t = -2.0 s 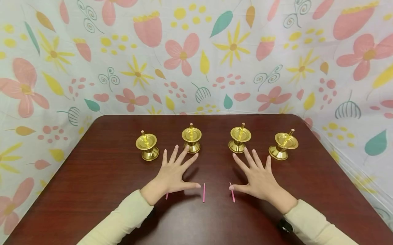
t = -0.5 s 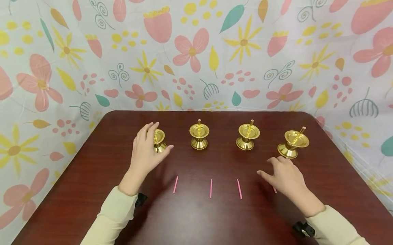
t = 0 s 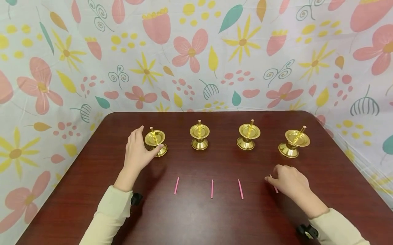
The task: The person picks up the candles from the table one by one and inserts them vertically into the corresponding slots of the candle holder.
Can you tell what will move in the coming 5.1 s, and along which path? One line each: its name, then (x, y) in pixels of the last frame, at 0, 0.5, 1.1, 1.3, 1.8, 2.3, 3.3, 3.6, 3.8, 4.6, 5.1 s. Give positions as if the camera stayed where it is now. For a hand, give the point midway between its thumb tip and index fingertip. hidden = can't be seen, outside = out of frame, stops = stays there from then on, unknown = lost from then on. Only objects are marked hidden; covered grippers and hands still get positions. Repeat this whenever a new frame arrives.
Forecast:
thin pink candle: (274, 185) (274, 184) (271, 180) (271, 178) (259, 160) (238, 149) (199, 134) (187, 129) (177, 126) (152, 119) (151, 119)
right hand: (277, 179) (282, 185) (284, 187) (283, 184) (268, 165) (246, 152) (205, 138) (193, 133) (183, 130) (159, 121) (157, 120)

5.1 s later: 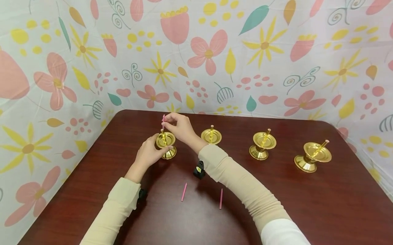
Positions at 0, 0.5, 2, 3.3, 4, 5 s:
left hand: (172, 140) (172, 140) (172, 140) (189, 166) (191, 190) (190, 194)
right hand: (169, 122) (167, 124) (167, 127) (213, 131) (222, 134) (220, 137)

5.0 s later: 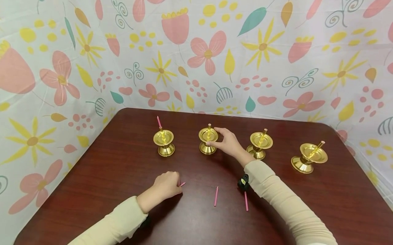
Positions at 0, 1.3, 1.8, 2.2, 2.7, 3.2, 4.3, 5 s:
thin pink candle: (182, 185) (184, 153) (195, 136) (201, 125) (206, 118) (208, 120) stops
left hand: (186, 190) (189, 158) (202, 139) (208, 128) (214, 119) (215, 119) (219, 120) (218, 122)

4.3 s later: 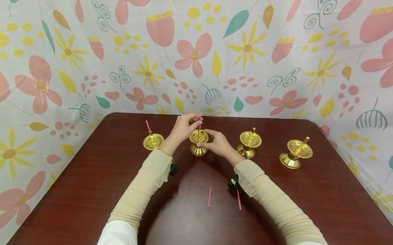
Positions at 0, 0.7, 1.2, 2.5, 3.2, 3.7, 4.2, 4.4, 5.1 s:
thin pink candle: (209, 197) (209, 197) (209, 197) (209, 197) (210, 198) (210, 194) (210, 193) (210, 190) (216, 171)
left hand: (208, 121) (207, 123) (207, 122) (217, 183) (215, 199) (213, 200) (212, 200) (213, 197) (221, 178)
right hand: (207, 137) (207, 137) (208, 136) (257, 132) (259, 139) (259, 139) unknown

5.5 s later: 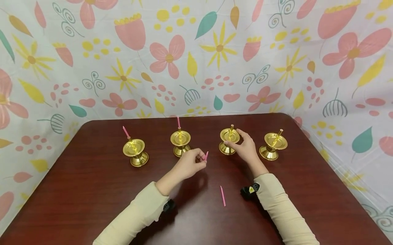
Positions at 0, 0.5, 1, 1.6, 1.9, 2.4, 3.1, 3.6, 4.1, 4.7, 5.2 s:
thin pink candle: (205, 157) (209, 145) (217, 134) (224, 123) (227, 120) (233, 118) stops
left hand: (211, 163) (216, 150) (223, 138) (232, 128) (235, 123) (241, 120) stops

